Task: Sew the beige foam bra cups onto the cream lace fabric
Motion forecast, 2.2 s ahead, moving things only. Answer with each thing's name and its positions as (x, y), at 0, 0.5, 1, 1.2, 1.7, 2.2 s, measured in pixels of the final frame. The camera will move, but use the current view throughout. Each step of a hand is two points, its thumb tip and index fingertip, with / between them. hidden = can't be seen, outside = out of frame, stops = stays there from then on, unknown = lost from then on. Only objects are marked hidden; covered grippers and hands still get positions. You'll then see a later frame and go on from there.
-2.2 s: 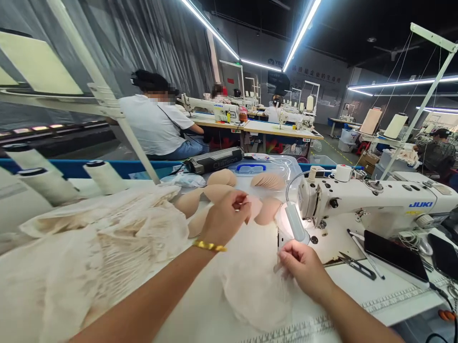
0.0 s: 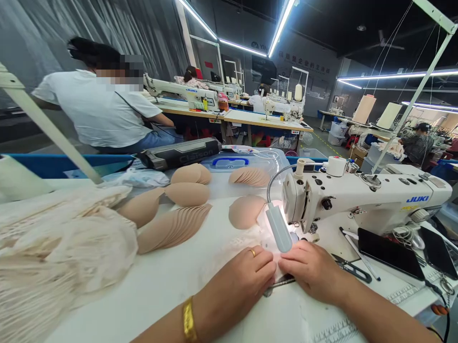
cream lace piece: (240, 247) (242, 245) (241, 246) (242, 241) (249, 229) (244, 233)
beige foam bra cup: (276, 268) (280, 266) (281, 267) (282, 267) stops
left hand: (268, 269)/(268, 282) (271, 266)/(275, 277) (273, 265)/(278, 275) (276, 260)/(276, 272) (278, 250)/(282, 254) (274, 258)/(284, 261)
right hand: (291, 266)/(280, 272) (297, 264)/(283, 268) (297, 264)/(283, 265) (298, 262)/(286, 265) (301, 257)/(291, 260) (305, 258)/(291, 260)

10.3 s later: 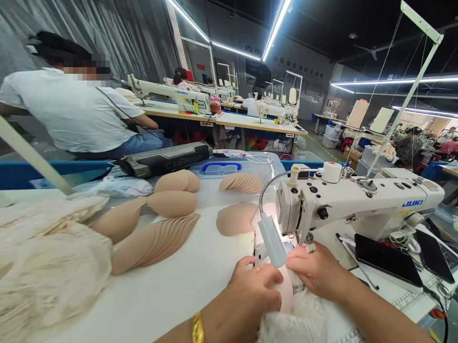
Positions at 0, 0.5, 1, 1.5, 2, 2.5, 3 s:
cream lace piece: (297, 319) (293, 319) (281, 308) (281, 297) (280, 284) (263, 242) (278, 254)
beige foam bra cup: (284, 290) (281, 286) (278, 273) (280, 271) (277, 276) (274, 281) (275, 287)
left hand: (268, 328)/(269, 322) (248, 326)/(264, 320) (249, 300)/(257, 298) (247, 299)/(262, 293) (252, 287)/(269, 279) (266, 294)/(268, 275) (253, 306)/(276, 289)
right hand: (298, 264)/(286, 275) (301, 265)/(288, 276) (302, 265)/(292, 278) (306, 263)/(299, 275) (306, 253)/(294, 257) (281, 287)/(283, 282) (302, 272)/(300, 279)

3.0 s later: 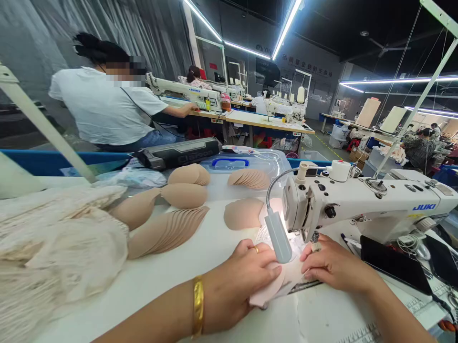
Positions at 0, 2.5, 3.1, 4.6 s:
cream lace piece: (283, 250) (272, 236) (267, 238) (228, 218)
beige foam bra cup: (279, 282) (284, 265) (285, 271) (239, 243)
left hand: (257, 299)/(279, 284) (268, 266)/(272, 268) (277, 276)/(274, 288) (211, 237)/(218, 214)
right hand: (306, 269)/(304, 277) (308, 250)/(301, 250) (301, 271)/(298, 282) (299, 258)/(294, 263)

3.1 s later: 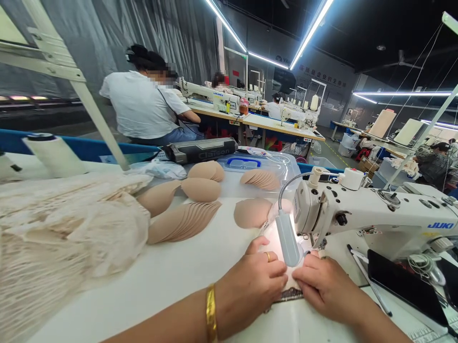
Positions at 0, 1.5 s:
cream lace piece: (273, 240) (239, 215)
beige foam bra cup: (288, 276) (247, 242)
left hand: (280, 280)/(277, 292) (222, 232)/(230, 210)
right hand: (305, 278)/(300, 290) (303, 264)/(297, 269)

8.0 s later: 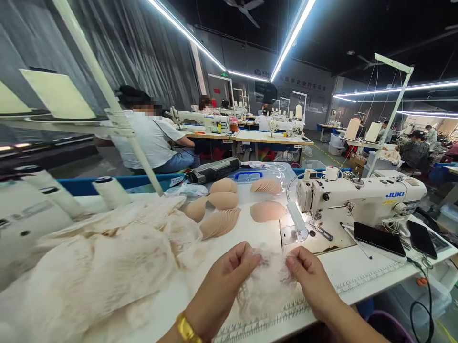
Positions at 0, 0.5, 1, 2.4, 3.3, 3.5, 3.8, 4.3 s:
cream lace piece: (266, 282) (272, 286) (276, 282) (264, 239) (259, 244) (258, 244) (260, 237) (263, 230)
beige foam bra cup: (228, 220) (220, 223) hidden (276, 252) (297, 241) stops
left hand: (265, 251)/(246, 270) (228, 222)/(222, 222) unknown
right hand: (287, 257)/(289, 270) (291, 246)/(290, 259) (301, 237)/(289, 250) (291, 259)/(289, 266) (308, 251)/(301, 259) (308, 250)/(300, 257) (309, 249)/(299, 252) (310, 245)/(303, 249)

